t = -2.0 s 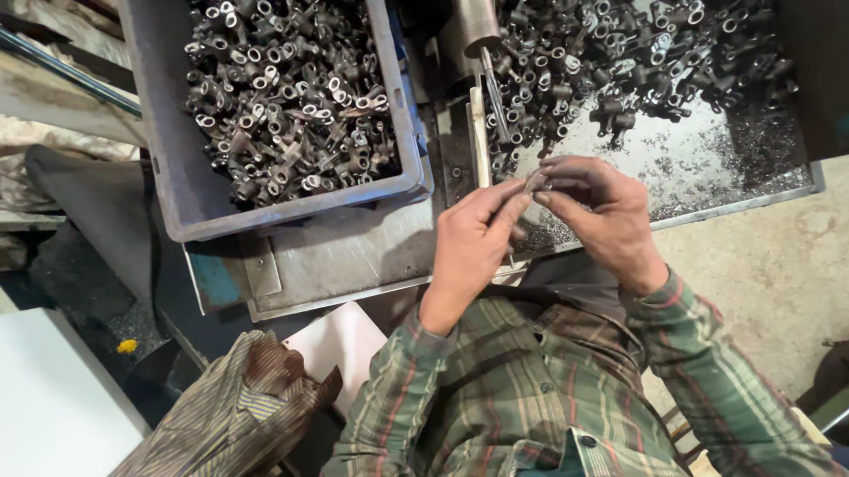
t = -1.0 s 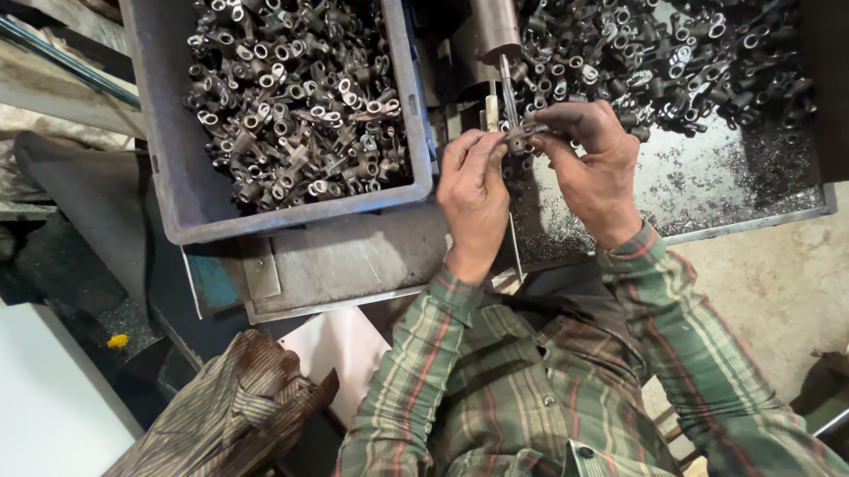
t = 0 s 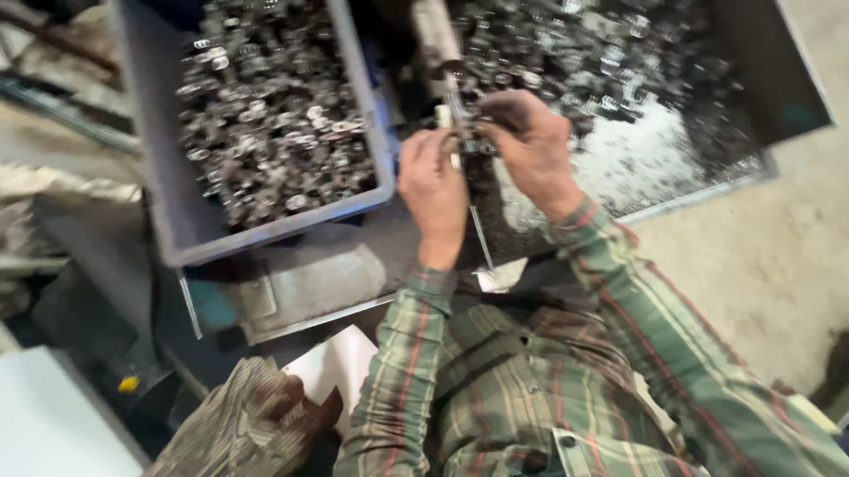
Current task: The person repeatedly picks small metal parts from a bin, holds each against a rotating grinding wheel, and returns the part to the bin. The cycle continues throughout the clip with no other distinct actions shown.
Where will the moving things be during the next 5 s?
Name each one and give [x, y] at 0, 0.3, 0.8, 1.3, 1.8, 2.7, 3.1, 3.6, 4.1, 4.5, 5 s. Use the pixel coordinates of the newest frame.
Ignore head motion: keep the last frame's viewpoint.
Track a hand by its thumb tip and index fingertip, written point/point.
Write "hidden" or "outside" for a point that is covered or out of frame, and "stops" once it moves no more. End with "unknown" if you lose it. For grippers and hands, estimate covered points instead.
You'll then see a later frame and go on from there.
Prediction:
small dark metal part: [466, 131] [474, 194] hidden hidden hidden hidden hidden hidden hidden hidden hidden
small dark metal part: hidden hidden [624, 131] [487, 161] [476, 151] [462, 138] [427, 201] hidden hidden hidden hidden
small dark metal part: hidden hidden hidden hidden hidden hidden hidden [636, 129] [473, 162] [459, 158] [448, 147]
left hand: [449, 143]/[446, 129] [456, 196]/[451, 186] [425, 189]/[439, 179] [483, 179]/[471, 152] [459, 167]/[459, 145] [452, 148]/[447, 130] [422, 201]/[422, 191] [455, 223]/[457, 212] [458, 183]/[456, 160] [445, 168]/[441, 156] [438, 151]/[435, 144]
right hand: [482, 125]/[484, 104] [517, 188]/[522, 160] [601, 131]/[616, 131] [508, 155]/[503, 139] [495, 144]/[489, 128] [484, 128]/[479, 111] [534, 176]/[530, 162] [615, 118]/[629, 109] [492, 167]/[482, 146] [474, 164]/[464, 142] [454, 139]/[455, 127]

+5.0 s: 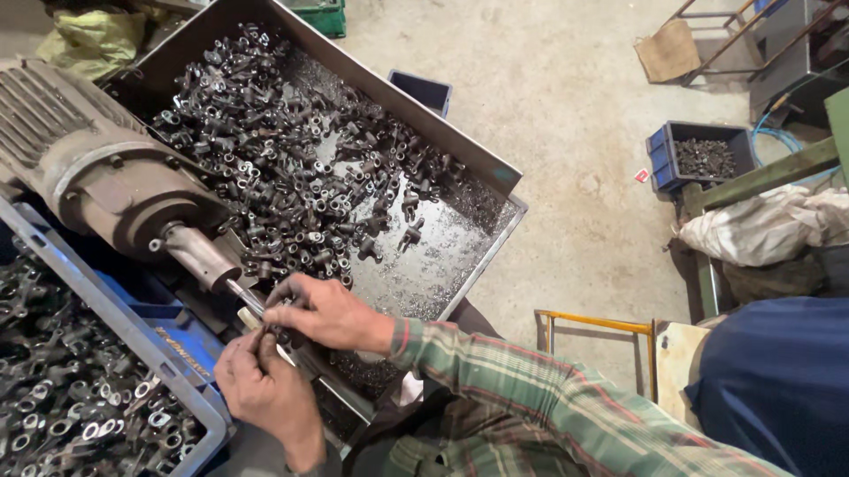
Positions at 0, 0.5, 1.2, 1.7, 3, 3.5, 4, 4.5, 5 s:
small dark metal part: hidden hidden [412, 231] [304, 329] [291, 320] [286, 318] [285, 327] outside hidden
small dark metal part: hidden hidden hidden hidden hidden hidden [362, 249] [378, 241] [326, 325]
left hand: [266, 335]/[259, 332] [263, 328]/[253, 324] [186, 442]/[207, 414] [290, 349]/[277, 341] [285, 337]/[262, 322] [277, 338]/[254, 316] [296, 341]/[262, 330] outside/[79, 437] [320, 346]/[243, 318]
right hand: [276, 316]/[274, 302] [270, 302]/[271, 297] [415, 240]/[406, 230] [321, 314]/[311, 303] [305, 296]/[304, 299] [298, 294]/[295, 300] [296, 303]/[293, 308] [373, 251]/[394, 238] [348, 306]/[338, 298]

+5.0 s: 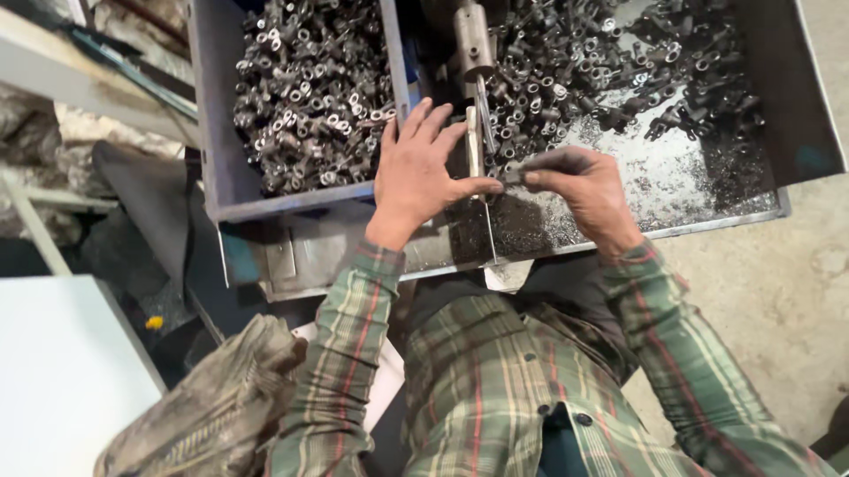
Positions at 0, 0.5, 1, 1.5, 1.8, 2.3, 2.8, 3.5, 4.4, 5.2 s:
small dark metal part: [513, 176] [486, 152] [484, 132] [488, 181] [400, 128] hidden hidden hidden hidden hidden
small dark metal part: hidden hidden hidden hidden hidden [615, 125] [613, 127] [501, 193] [503, 179] [497, 156]
left hand: [498, 188]/[459, 123] [472, 169]/[449, 127] [465, 163]/[459, 135] [469, 188]/[464, 177] [369, 112]/[395, 112] [462, 158]/[448, 144] [461, 158]/[446, 142] [473, 201]/[453, 156] [492, 196]/[468, 165] [484, 166]/[467, 150]
right hand: [535, 176]/[532, 164] [501, 155]/[501, 144] [497, 141]/[499, 131] [512, 189]/[514, 171] [605, 132]/[625, 113] [618, 134]/[625, 119] [606, 135]/[612, 123] [519, 190]/[516, 180] [531, 181]/[533, 174] [524, 155]/[523, 152]

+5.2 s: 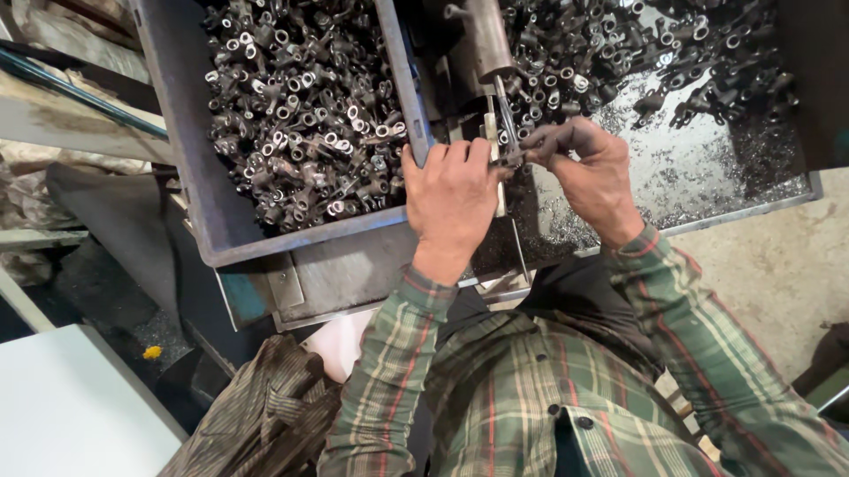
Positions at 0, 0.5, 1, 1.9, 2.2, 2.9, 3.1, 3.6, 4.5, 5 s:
small dark metal part: [649, 103] [649, 103] [645, 110] [512, 169] [508, 163] [523, 182] hidden hidden hidden hidden
small dark metal part: hidden hidden hidden hidden hidden hidden hidden [666, 102] [526, 180] [512, 157]
left hand: [500, 169]/[481, 155] [489, 164]/[482, 152] [387, 140]/[404, 128] [504, 183]/[480, 163] [492, 172]/[479, 148] [478, 190]/[472, 175] [363, 145]/[385, 131] [503, 179]/[482, 161] [514, 203]/[487, 174] [496, 165]/[488, 152]
right hand: [541, 153]/[543, 151] [522, 146]/[521, 144] [624, 105]/[659, 109] [535, 163]/[539, 157] [529, 158]/[533, 154] [547, 191]/[543, 174] [668, 126]/[647, 106] [670, 129]/[656, 111] [544, 183]/[539, 165] [533, 160]/[530, 137]

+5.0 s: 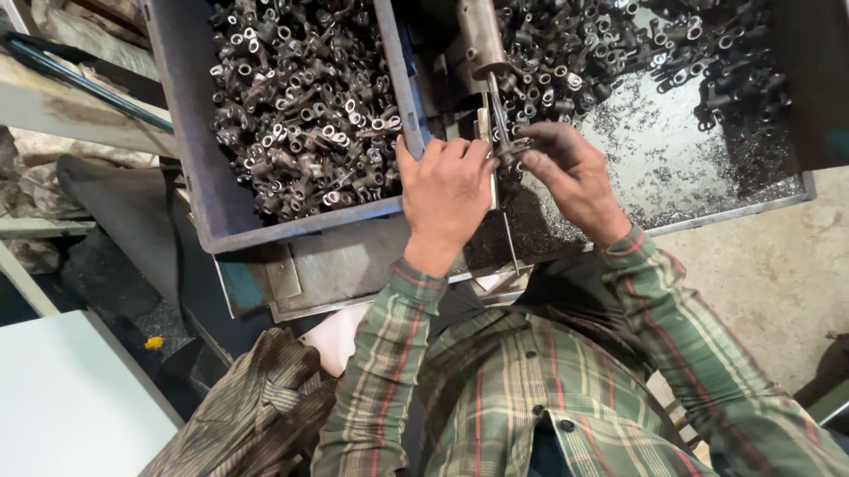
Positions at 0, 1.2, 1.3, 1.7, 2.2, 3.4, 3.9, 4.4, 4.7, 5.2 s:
small dark metal part: [508, 152] [496, 134] [497, 132] [488, 137] [458, 150] hidden hidden hidden hidden hidden
heap of dark metal parts: [617, 53] [617, 53] [617, 53] [617, 53] [617, 53] outside [622, 49] [596, 104] stops
left hand: [492, 160]/[484, 148] [488, 147]/[480, 130] [485, 147]/[477, 136] [479, 154]/[472, 139] [448, 163]/[445, 151] [430, 136]/[421, 125] [430, 136]/[418, 125] [441, 132]/[429, 124] [436, 136]/[427, 125] [439, 139]/[427, 128]
right hand: [528, 156]/[526, 134] [511, 103]/[507, 104] [511, 106]/[507, 108] [503, 124]/[507, 129] [581, 144]/[590, 110] outside [629, 71]/[647, 11] [586, 117]/[634, 74] [679, 64]/[738, 42] [709, 173]/[748, 179]

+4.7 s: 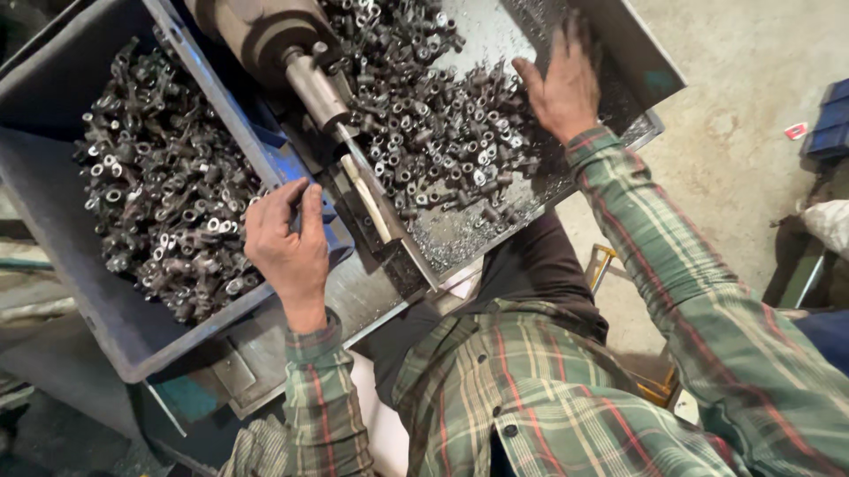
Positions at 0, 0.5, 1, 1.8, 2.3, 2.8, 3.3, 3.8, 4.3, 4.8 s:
small dark metal part: [603, 129] [606, 131] [483, 153] [397, 151] [391, 152] [406, 194] [399, 193] [391, 182] [382, 165] [374, 170]
left hand: [313, 189]/[301, 183] [316, 191]/[301, 186] [323, 192]/[298, 173] [387, 217]/[337, 169] [383, 211]/[338, 172] [404, 214]/[357, 177] [399, 207]/[357, 186] [390, 197]/[360, 192] [375, 184]/[357, 168] [377, 198]/[360, 176]
right hand: [510, 53]/[554, 17] [579, 132]/[612, 127] [506, 151]/[499, 134] [414, 137]/[414, 144] [407, 137]/[403, 150] [425, 175]/[420, 172] [415, 182]/[416, 173] [402, 168]/[404, 159] [399, 150]/[399, 148] [383, 162]/[384, 152]

